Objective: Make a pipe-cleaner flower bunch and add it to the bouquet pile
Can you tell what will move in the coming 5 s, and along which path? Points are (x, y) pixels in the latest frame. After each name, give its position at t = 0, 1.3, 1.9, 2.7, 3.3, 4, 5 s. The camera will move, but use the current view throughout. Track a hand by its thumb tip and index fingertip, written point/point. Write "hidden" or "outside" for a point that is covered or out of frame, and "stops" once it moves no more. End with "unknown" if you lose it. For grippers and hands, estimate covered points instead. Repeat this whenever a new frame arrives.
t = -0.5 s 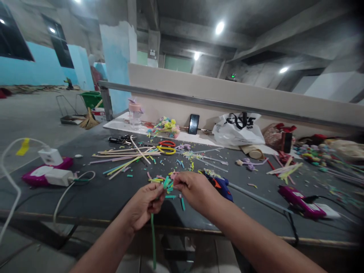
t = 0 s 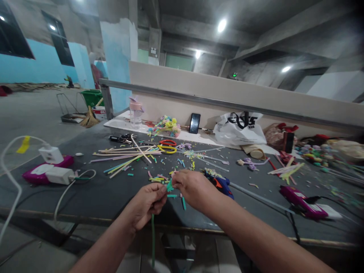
left hand: (168, 187)/(163, 197) (170, 191)/(162, 199) (171, 194)/(164, 201) (175, 197)/(170, 197) (172, 197)/(168, 201) (174, 195)/(168, 200) (174, 194)/(169, 197)
right hand: (179, 185)/(174, 188) (178, 188)/(172, 174) (173, 189)/(171, 186) (176, 191)/(175, 189) (175, 191)/(176, 190) (176, 192)/(174, 190) (179, 193)/(175, 183)

